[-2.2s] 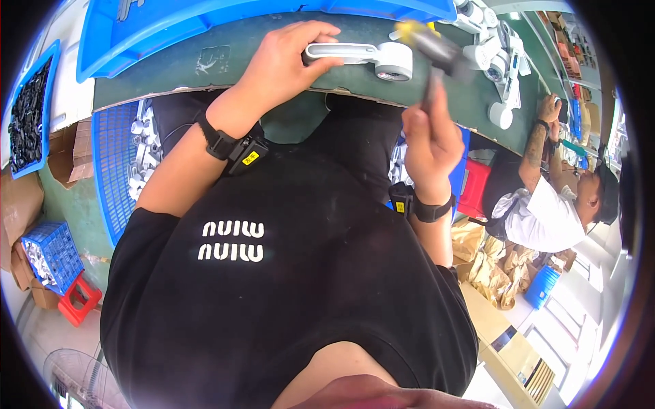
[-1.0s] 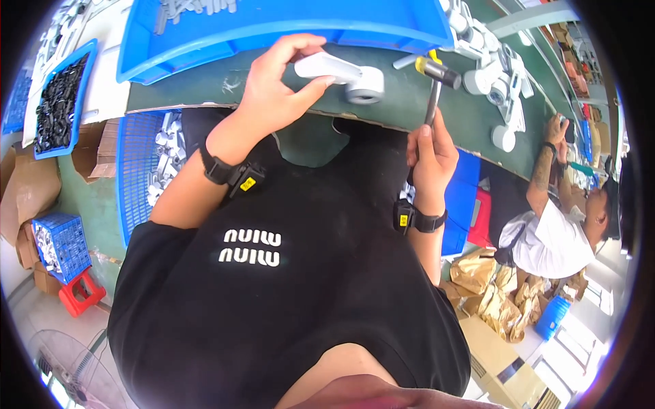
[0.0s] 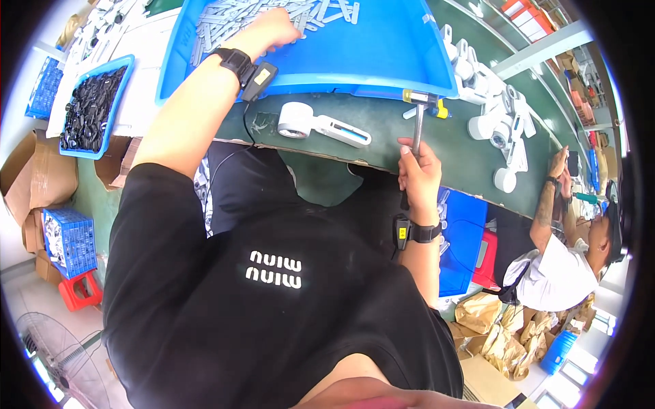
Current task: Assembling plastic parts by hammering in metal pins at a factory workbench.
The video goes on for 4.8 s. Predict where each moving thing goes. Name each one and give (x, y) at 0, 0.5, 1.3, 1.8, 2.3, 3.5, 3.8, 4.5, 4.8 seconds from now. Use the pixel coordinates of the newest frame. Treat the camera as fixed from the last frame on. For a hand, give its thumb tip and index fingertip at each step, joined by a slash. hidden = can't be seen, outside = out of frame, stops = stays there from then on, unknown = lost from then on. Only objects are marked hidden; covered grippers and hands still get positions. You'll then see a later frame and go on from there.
small mallet with yellow and black tips: (419, 123) (424, 126) (395, 105) (401, 108) (381, 109) (367, 111) (411, 128) (401, 143) (423, 150)
white handheld fan body: (319, 125) (319, 125) (330, 134) (339, 132) (333, 135) (329, 127) (331, 128) (329, 128) (352, 139)
gray plastic strip: hidden (294, 32) (341, 131) (354, 131) (347, 134) (352, 133) (357, 135) (357, 134) (359, 162)
left hand: (301, 34)/(284, 36) (305, 25)/(308, 28) (346, 140)/(338, 125) (338, 138)/(339, 110) (338, 143)/(332, 122) (340, 142)/(344, 133) (340, 139)/(344, 131) (340, 139)/(346, 130) (342, 160)/(361, 154)
right hand: (402, 146)/(398, 140) (403, 146)/(399, 142) (365, 133)/(362, 131) (382, 134)/(380, 132) (370, 135)/(371, 136) (362, 133)/(363, 132) (407, 159)/(407, 135) (404, 178)/(405, 156) (418, 176)/(419, 157)

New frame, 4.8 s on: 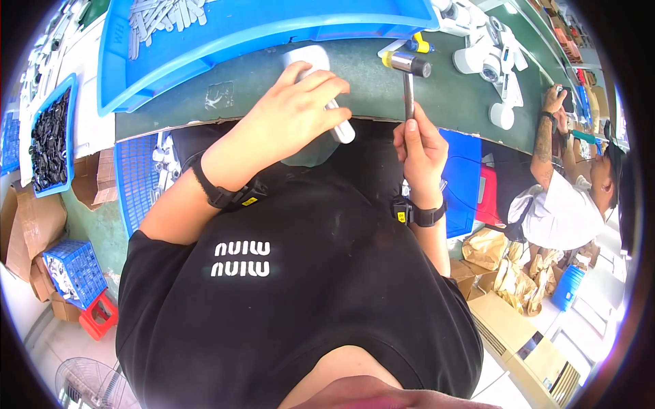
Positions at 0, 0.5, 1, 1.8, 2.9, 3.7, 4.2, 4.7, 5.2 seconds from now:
small mallet with yellow and black tips: (408, 90) (407, 84) (396, 71) (356, 93) (519, 115) (440, 28) (191, 57) (278, 13) (366, 45)
white handheld fan body: (323, 90) (333, 75) (336, 77) (328, 78) (128, 149) hidden hidden hidden hidden
white handheld fan body: (506, 106) (506, 106) (506, 106) (506, 106) (504, 109) (371, 89) (213, 150) (246, 133) (305, 93)
gray plastic strip: (336, 115) (313, 78) (318, 79) (301, 80) (105, 146) hidden hidden hidden hidden
left hand: (315, 116)/(337, 106) (301, 89)/(307, 73) (301, 87)/(311, 76) (305, 88)/(300, 64) (88, 152)/(97, 124) (207, 184)/(197, 175) (180, 149)/(175, 137) (250, 130)/(253, 121) (297, 101)/(305, 86)
right hand: (406, 121)/(405, 98) (408, 121)/(406, 92) (399, 116)/(400, 87) (373, 124)/(370, 94) (496, 112)/(503, 114) (446, 79)/(408, 67) (218, 68)/(225, 103) (276, 63)/(280, 61) (354, 84)/(347, 70)

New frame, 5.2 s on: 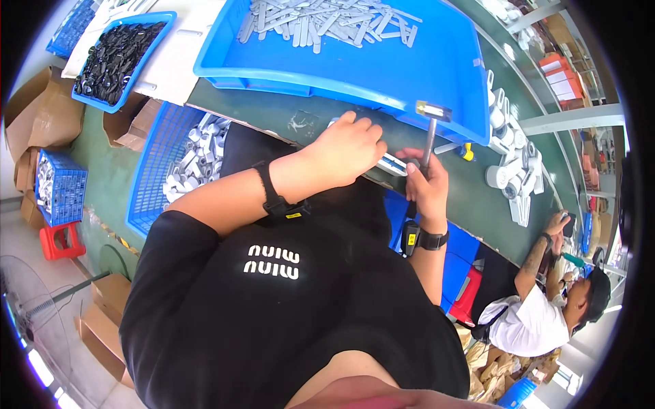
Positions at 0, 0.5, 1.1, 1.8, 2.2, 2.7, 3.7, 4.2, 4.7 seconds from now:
small mallet with yellow and black tips: (430, 138) (462, 154) (458, 149) (453, 143) (444, 149) (425, 146) (414, 142) (437, 173) (443, 195)
white handheld fan body: (370, 156) (360, 148) (360, 148) (373, 152) (366, 155) (362, 153) (356, 147) (363, 148) (363, 148)
gray plastic strip: hidden hidden (302, 31) (403, 150) (389, 159) (384, 159) (386, 162) (392, 163) (392, 164)
left hand: (360, 159)/(372, 150) (294, 28)/(302, 9) (296, 46)/(313, 18) (387, 152)/(388, 142) (379, 160)/(383, 146) (371, 162)/(370, 150) (379, 168)/(385, 161) (380, 164)/(379, 160) (381, 160)/(378, 161)
right hand: (408, 165)/(407, 151) (433, 170)/(432, 148) (433, 165)/(435, 138) (416, 162)/(417, 145) (413, 164)/(412, 163) (400, 164)/(402, 162) (395, 163)/(397, 163) (430, 205)/(438, 178) (422, 217)/(436, 191)

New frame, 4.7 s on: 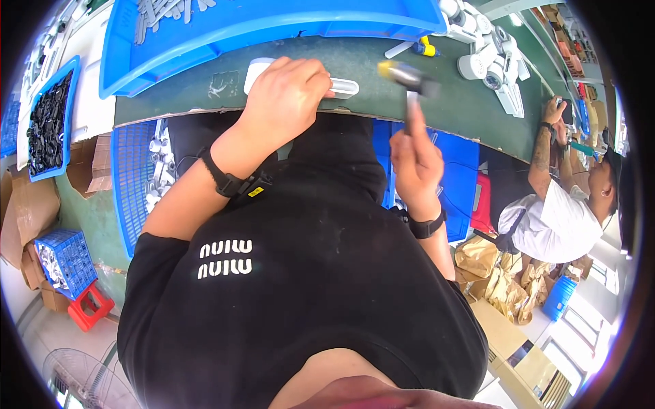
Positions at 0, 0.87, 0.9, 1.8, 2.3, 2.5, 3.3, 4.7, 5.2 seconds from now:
small mallet with yellow and black tips: (412, 102) (383, 97) (387, 92) (371, 80) (428, 73) (361, 81) (440, 93) (391, 63) (402, 65)
white handheld fan body: (305, 84) (343, 71) (342, 71) (340, 73) (338, 74) (336, 73) (335, 75) (265, 76) (275, 67)
gray plastic strip: (338, 87) (324, 72) (325, 72) (326, 72) (321, 74) (316, 73) (317, 74) hidden hidden
left hand: (323, 88)/(319, 90) (302, 83)/(310, 72) (302, 84)/(311, 72) (300, 79)/(314, 69) (314, 83)/(315, 71) (313, 84)/(310, 64) (316, 85)/(311, 54) (319, 84)/(329, 60) outside
right hand: (397, 135)/(402, 100) (395, 130)/(394, 95) (398, 128)/(397, 92) (395, 116)/(399, 81) (399, 120)/(405, 84) (381, 113)/(376, 80) (401, 125)/(404, 89) (391, 90)/(390, 61) (383, 95)/(378, 72)

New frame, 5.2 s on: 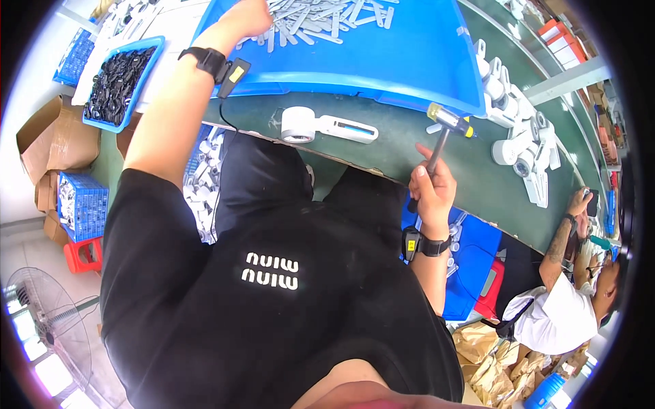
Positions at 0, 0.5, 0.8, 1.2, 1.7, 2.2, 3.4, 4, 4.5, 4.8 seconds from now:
small mallet with yellow and black tips: (440, 143) (443, 146) (435, 129) (411, 96) (392, 108) (384, 108) (437, 167) (425, 158) (434, 156) (425, 149)
white handheld fan body: (324, 126) (324, 126) (324, 126) (322, 122) (321, 124) (324, 123) (331, 127) (356, 142) (360, 129) (360, 130)
gray plastic strip: hidden (266, 36) (348, 109) (356, 130) (354, 132) (354, 131) (364, 133) (358, 167) (351, 131) (352, 132)
left hand: (270, 15)/(262, 15) (267, 27)/(259, 31) (350, 118)/(352, 111) (343, 130)/(344, 112) (341, 137)/(334, 127) (339, 133)/(336, 126) (348, 133)/(347, 132) (351, 167)/(369, 164) (340, 140)/(349, 132) (342, 141)/(350, 131)
right hand: (416, 167)/(418, 145) (418, 168)/(417, 152) (407, 146)/(401, 139) (385, 127)/(382, 128) (377, 134)/(380, 136) (372, 132)/(377, 132) (421, 194)/(431, 167) (419, 186)/(425, 162) (422, 187)/(430, 155) (408, 187)/(414, 157)

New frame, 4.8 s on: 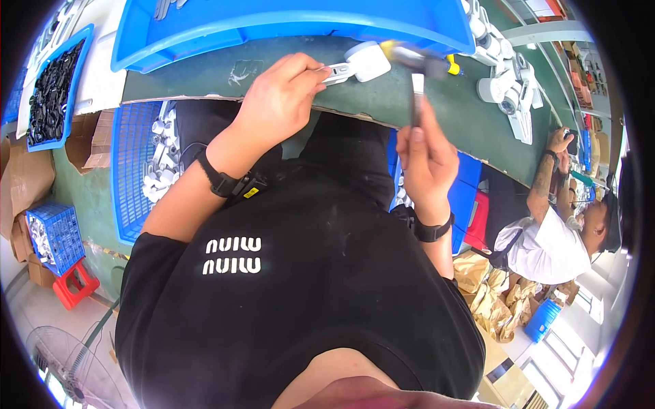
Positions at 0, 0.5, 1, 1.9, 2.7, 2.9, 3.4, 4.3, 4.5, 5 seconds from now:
small mallet with yellow and black tips: (418, 86) (352, 88) (442, 77) (517, 100) (333, 75) (384, 84) (386, 49) (388, 70) (402, 70) (420, 69)
white handheld fan body: (345, 70) (337, 71) (336, 70) (159, 191) hidden hidden hidden hidden hidden hidden
white handheld fan body: (496, 87) (496, 87) (496, 87) (483, 86) (319, 48) (317, 66) (316, 74) (313, 76) stops
gray plastic strip: (327, 75) (305, 78) (310, 78) hidden hidden hidden hidden hidden hidden hidden
left hand: (317, 86)/(325, 73) (320, 85)/(306, 58) (308, 82)/(303, 72) (153, 185)/(157, 187) (314, 88)/(304, 54) (315, 75)/(322, 60) (336, 88)/(342, 74) (339, 93)/(339, 82) (342, 93)/(342, 78) outside
right hand: (402, 129)/(405, 95) (378, 121)/(368, 92) (418, 108)/(426, 82) (472, 99)/(490, 89) (300, 126)/(321, 83) (358, 101)/(361, 85) (360, 86)/(359, 73) (358, 98)/(360, 91) (368, 94)/(366, 84) (382, 92)/(375, 79)

